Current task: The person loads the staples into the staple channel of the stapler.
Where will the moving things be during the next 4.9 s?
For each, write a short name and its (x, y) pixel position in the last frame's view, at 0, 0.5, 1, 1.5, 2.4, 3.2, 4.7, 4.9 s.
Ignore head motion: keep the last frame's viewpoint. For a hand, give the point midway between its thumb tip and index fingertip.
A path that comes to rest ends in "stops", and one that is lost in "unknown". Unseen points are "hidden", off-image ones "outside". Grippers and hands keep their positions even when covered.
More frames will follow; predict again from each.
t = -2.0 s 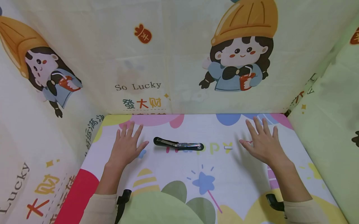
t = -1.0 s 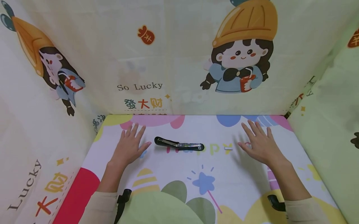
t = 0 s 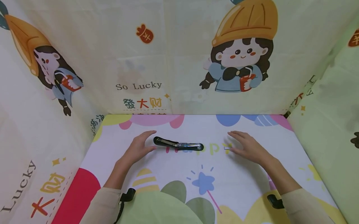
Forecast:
silver strip of staples: (227, 147) (227, 147) (227, 147) (227, 148) (227, 148) (218, 143) (193, 142) (191, 142)
right hand: (231, 143) (229, 146) (227, 148) (228, 149) (228, 149) (217, 144) (194, 144) (192, 144)

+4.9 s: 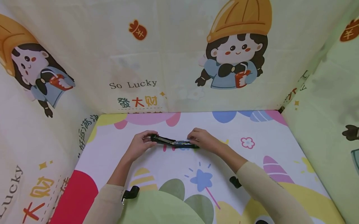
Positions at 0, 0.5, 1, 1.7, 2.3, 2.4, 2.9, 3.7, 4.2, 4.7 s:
right hand: (189, 142) (185, 143) (183, 144) (183, 146) (183, 146) (184, 146) (184, 146) (182, 147) (186, 147) (191, 147)

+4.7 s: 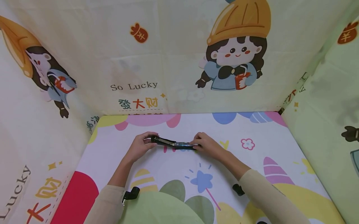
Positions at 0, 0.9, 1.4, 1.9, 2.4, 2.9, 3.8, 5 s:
black stapler: (176, 145) (176, 145) (176, 145) (177, 145) (177, 145) (178, 145) (182, 144) (188, 143)
left hand: (156, 141) (157, 141) (156, 141) (157, 141) (157, 140) (160, 138) (178, 136) (193, 140)
right hand: (191, 148) (197, 146) stops

